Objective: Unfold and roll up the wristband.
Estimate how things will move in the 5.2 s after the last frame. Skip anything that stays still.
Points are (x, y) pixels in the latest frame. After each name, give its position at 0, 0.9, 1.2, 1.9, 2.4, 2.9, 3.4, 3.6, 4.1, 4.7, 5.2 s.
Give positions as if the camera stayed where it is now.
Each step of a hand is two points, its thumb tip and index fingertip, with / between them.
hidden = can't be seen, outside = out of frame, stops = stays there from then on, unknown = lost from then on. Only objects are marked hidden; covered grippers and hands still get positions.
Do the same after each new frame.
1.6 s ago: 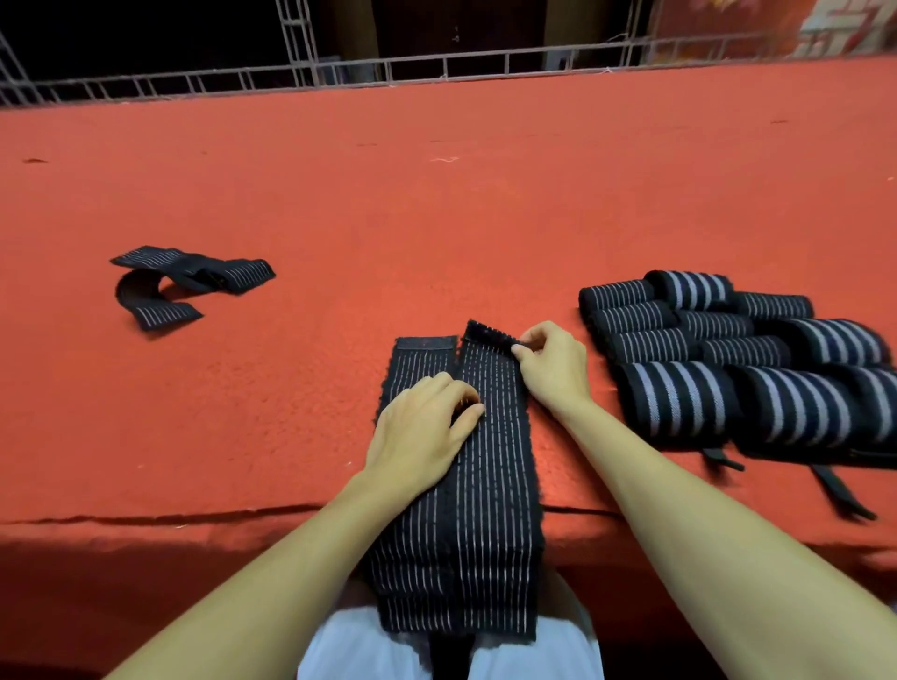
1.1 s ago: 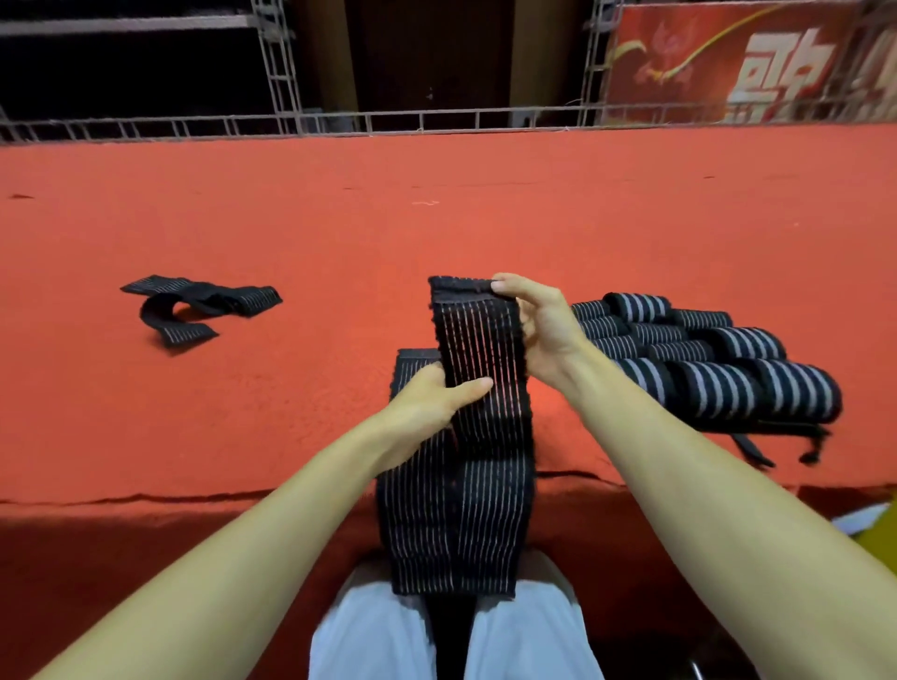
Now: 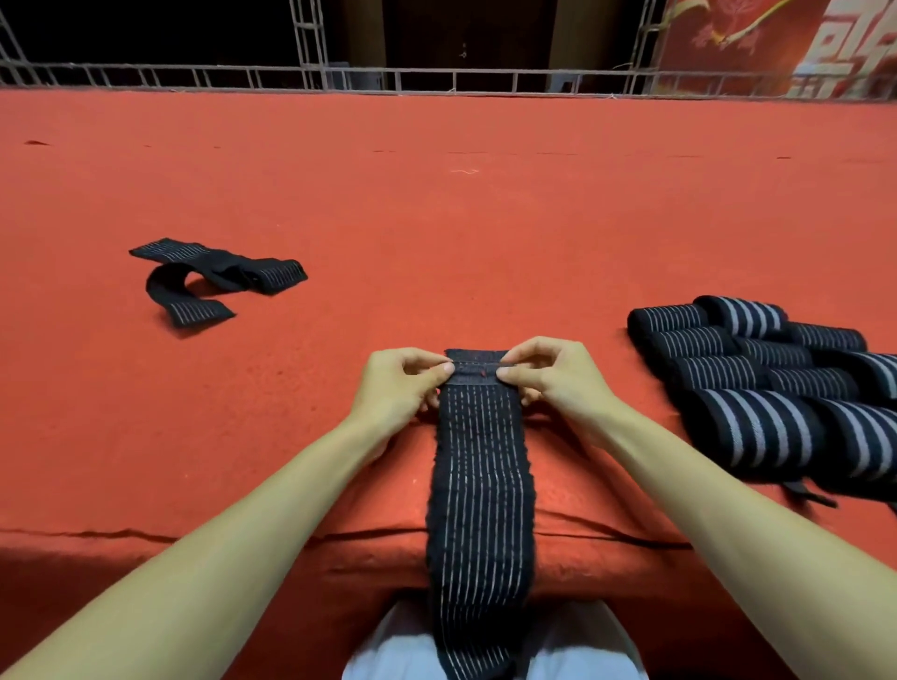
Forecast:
black pinstriped wristband: (481, 505) (477, 483) (481, 483) (556, 514) (530, 493) (529, 508) (529, 513) (528, 512) (532, 504) (531, 507) (533, 514)
left hand: (447, 366)/(450, 366) (455, 344)/(460, 350) (494, 350)/(492, 343) (536, 300)/(545, 312) (509, 357)/(520, 349) (517, 362)/(521, 365) (509, 380)/(518, 369) (503, 386)/(525, 372) (500, 352)/(514, 380) (511, 379)/(510, 359) (520, 373)/(519, 352)
right hand: (498, 377)/(504, 367) (492, 357)/(493, 352) (518, 349)/(522, 337) (581, 271)/(551, 315) (531, 332)/(515, 361) (537, 372)/(530, 367) (538, 371)/(527, 364) (540, 358)/(517, 378) (528, 386)/(526, 373) (546, 353)/(523, 388) (531, 374)/(521, 369)

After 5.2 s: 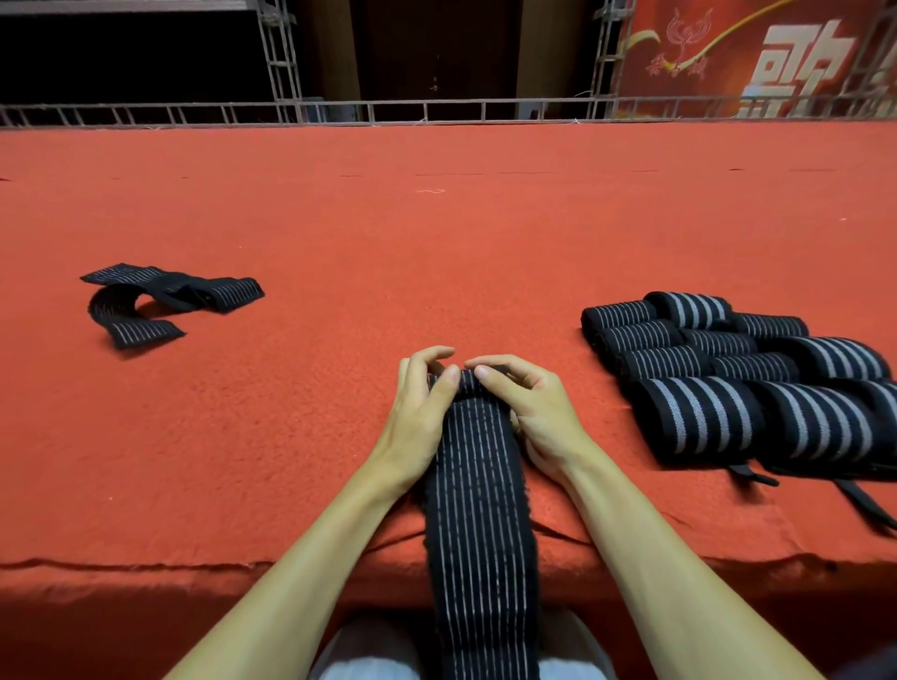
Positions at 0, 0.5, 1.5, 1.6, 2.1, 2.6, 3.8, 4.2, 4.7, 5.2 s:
black pinstriped wristband: (479, 516) (470, 507) (471, 499) (470, 499) (472, 464) (464, 433) (463, 410) (465, 393) (456, 383) (500, 397)
left hand: (458, 369)/(460, 350) (440, 354)/(450, 378) (446, 355)/(449, 357) (444, 351)/(447, 359) (455, 394)/(445, 352) (454, 367)/(455, 350) (453, 374)/(451, 366) (455, 368)/(447, 362) (452, 391)/(441, 354) (485, 392)/(477, 363)
right hand: (475, 372)/(465, 368) (468, 394)/(472, 355) (472, 398)/(473, 362) (470, 401)/(471, 362) (493, 348)/(463, 363) (469, 393)/(468, 365) (471, 389)/(469, 363) (481, 413)/(472, 360) (473, 371)/(469, 358) (541, 359)/(534, 356)

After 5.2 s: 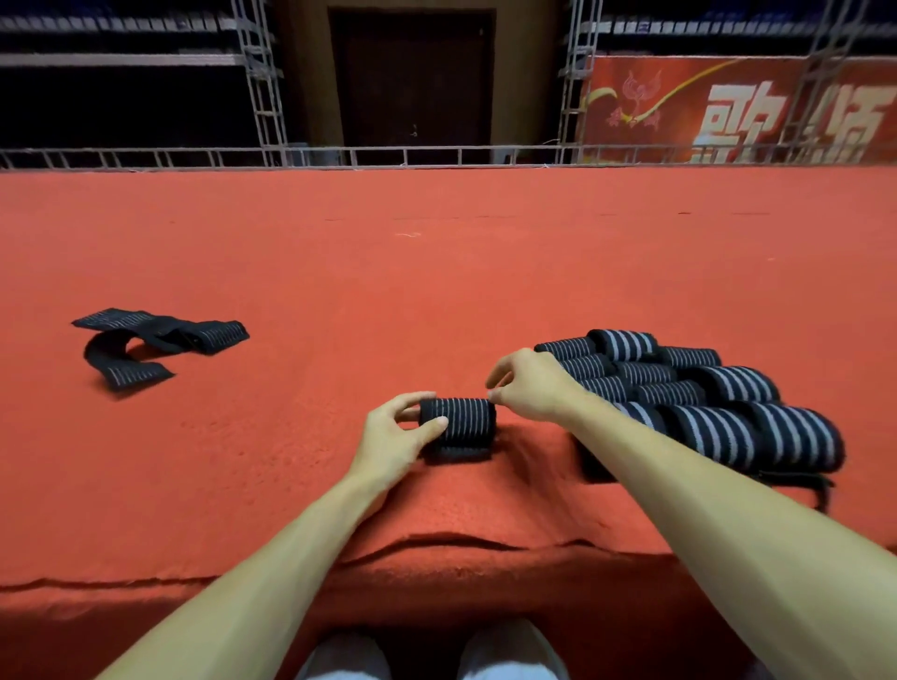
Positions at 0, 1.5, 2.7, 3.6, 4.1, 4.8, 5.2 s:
black pinstriped wristband: (458, 425) hidden hidden hidden (518, 444) stops
black pinstriped wristband: (111, 358) (111, 358) (262, 421) (345, 461) (353, 476) (345, 441) (431, 405)
left hand: (445, 420)/(438, 395) (79, 416)/(97, 403) (250, 380)/(250, 395) (234, 430)/(245, 448) (190, 428)/(181, 417) (299, 408)/(290, 381) (415, 426)/(443, 392)
right hand: (492, 391)/(487, 388) (189, 399)/(193, 385) (297, 423)/(311, 435) (340, 407)/(342, 415) (229, 410)/(238, 406) (350, 366)/(350, 318) (409, 239)/(388, 233)

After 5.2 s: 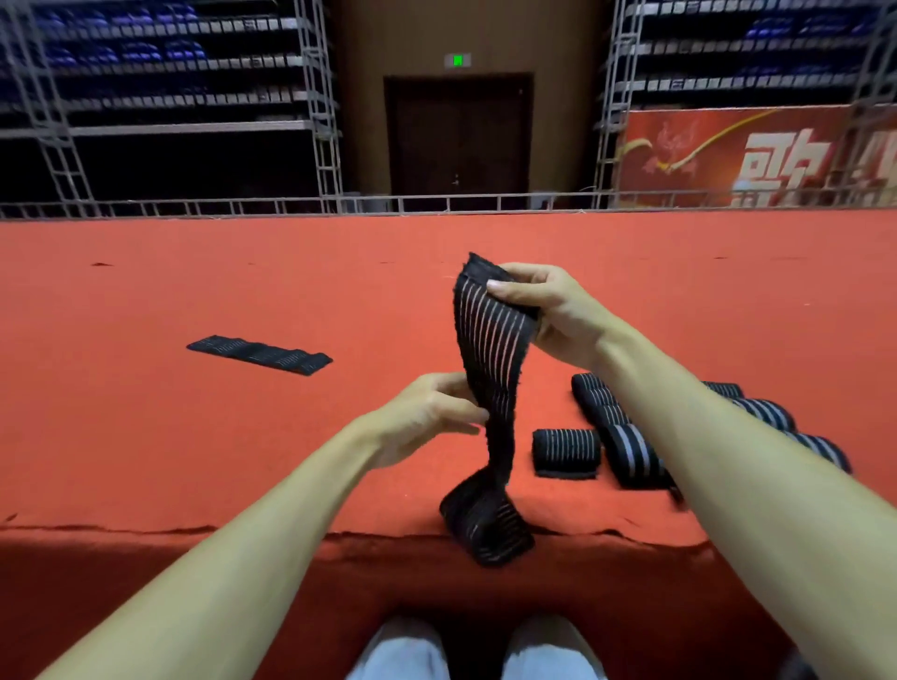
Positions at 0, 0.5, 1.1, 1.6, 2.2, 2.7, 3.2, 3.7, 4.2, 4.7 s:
black pinstriped wristband: (496, 407) (483, 493) (480, 521) stops
black pinstriped wristband: (259, 353) (259, 353) (259, 353) (259, 353) (256, 358) (329, 373) (403, 427) (392, 451) (407, 478) (406, 470)
left hand: (484, 422)/(502, 400) (476, 452)/(484, 454) (363, 433)/(388, 422) (284, 392)/(293, 392) (280, 386)/(290, 392) (339, 377)/(330, 383) (402, 445)/(402, 434) (319, 428)/(322, 432) (309, 429)/(316, 432) (310, 429)/(317, 432)
right hand: (486, 290)/(470, 285) (498, 343)/(496, 351) (470, 404)/(471, 403) (346, 372)/(344, 373) (313, 363)/(318, 374) (375, 376)/(381, 377) (433, 416)/(446, 423) (400, 412)/(407, 423) (329, 400)/(327, 394) (348, 402)/(357, 399)

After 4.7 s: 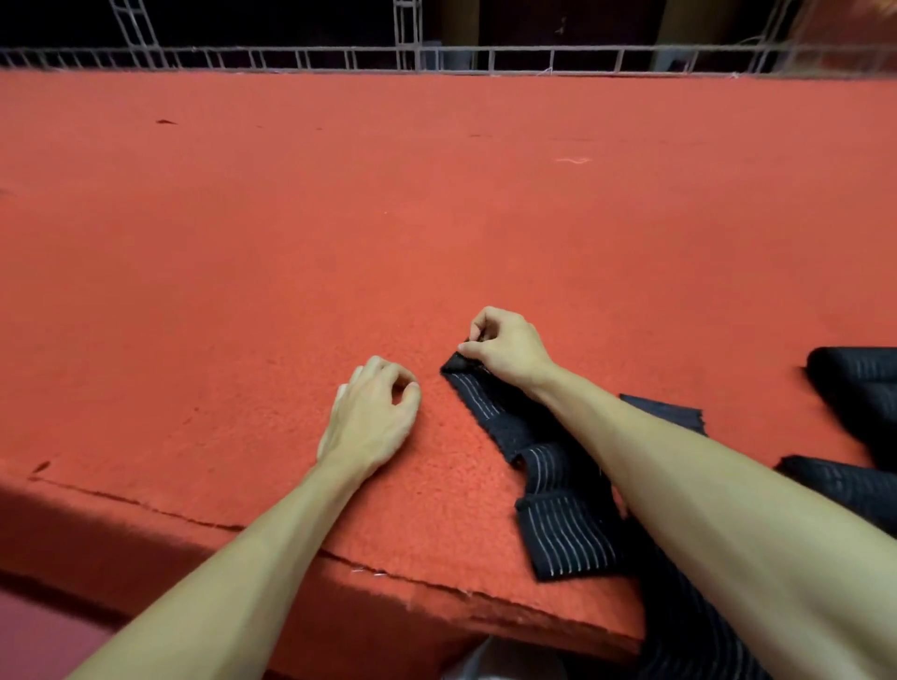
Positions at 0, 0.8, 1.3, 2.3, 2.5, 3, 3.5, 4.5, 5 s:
black pinstriped wristband: (687, 610) (687, 610) (687, 610) (687, 610) (687, 610) (685, 579) (825, 654) outside (565, 558)
black pinstriped wristband: (540, 456) (720, 471) (690, 594) (576, 607) (576, 607) (576, 607) (576, 607) (576, 607) hidden
left hand: (411, 381)/(419, 385) (653, 389)/(666, 278) (662, 437)/(670, 421) (558, 470)/(553, 470) (564, 483)/(572, 482) (679, 512)/(660, 509) (732, 497)/(677, 454) (547, 428)/(547, 433) (551, 386)/(546, 386)
right hand: (460, 346)/(474, 343) (726, 244)/(732, 248) (797, 189)/(770, 197) (620, 365)/(624, 378) (712, 383)/(690, 384) (682, 409)/(687, 393) (768, 359)/(789, 366) (606, 457)/(618, 457) (599, 399)/(600, 402)

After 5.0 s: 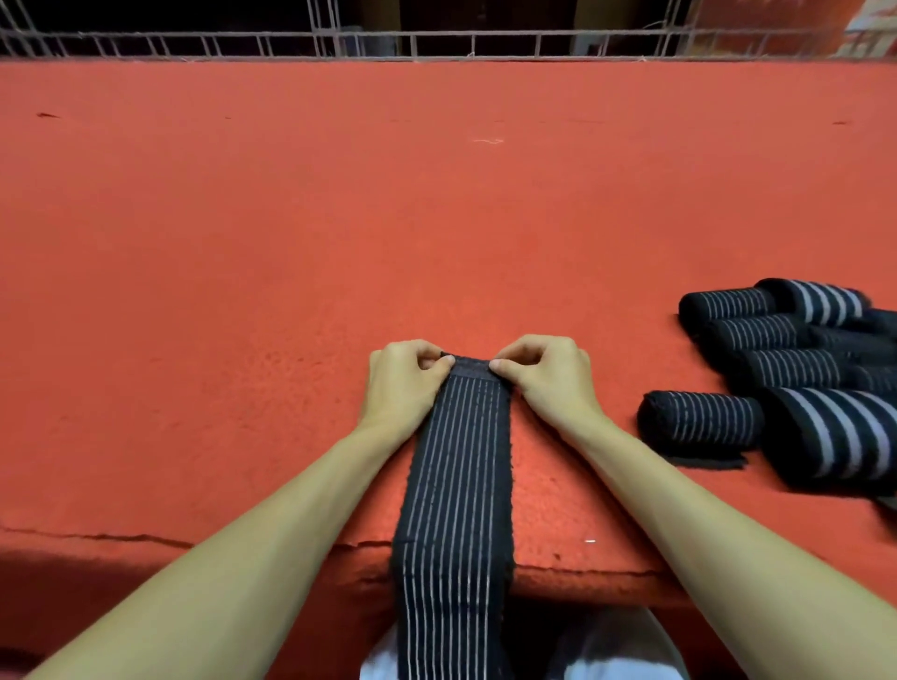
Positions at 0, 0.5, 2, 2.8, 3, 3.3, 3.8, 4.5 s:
black pinstriped wristband: (455, 512) (455, 518) (542, 509) (540, 512) (542, 516) (544, 519) (545, 517) (549, 508)
left hand: (448, 353)/(445, 355) (450, 362)/(456, 361) (514, 334)/(516, 342) (504, 360)/(513, 345) (504, 366)/(514, 352) (517, 337)/(510, 342) (505, 349)/(521, 352) (525, 348)/(520, 344)
right hand: (493, 361)/(493, 364) (492, 365)/(491, 361) (535, 340)/(530, 357) (544, 327)/(541, 368) (540, 346)/(529, 368) (537, 364)/(536, 353) (538, 380)/(543, 360) (545, 367)/(537, 354)

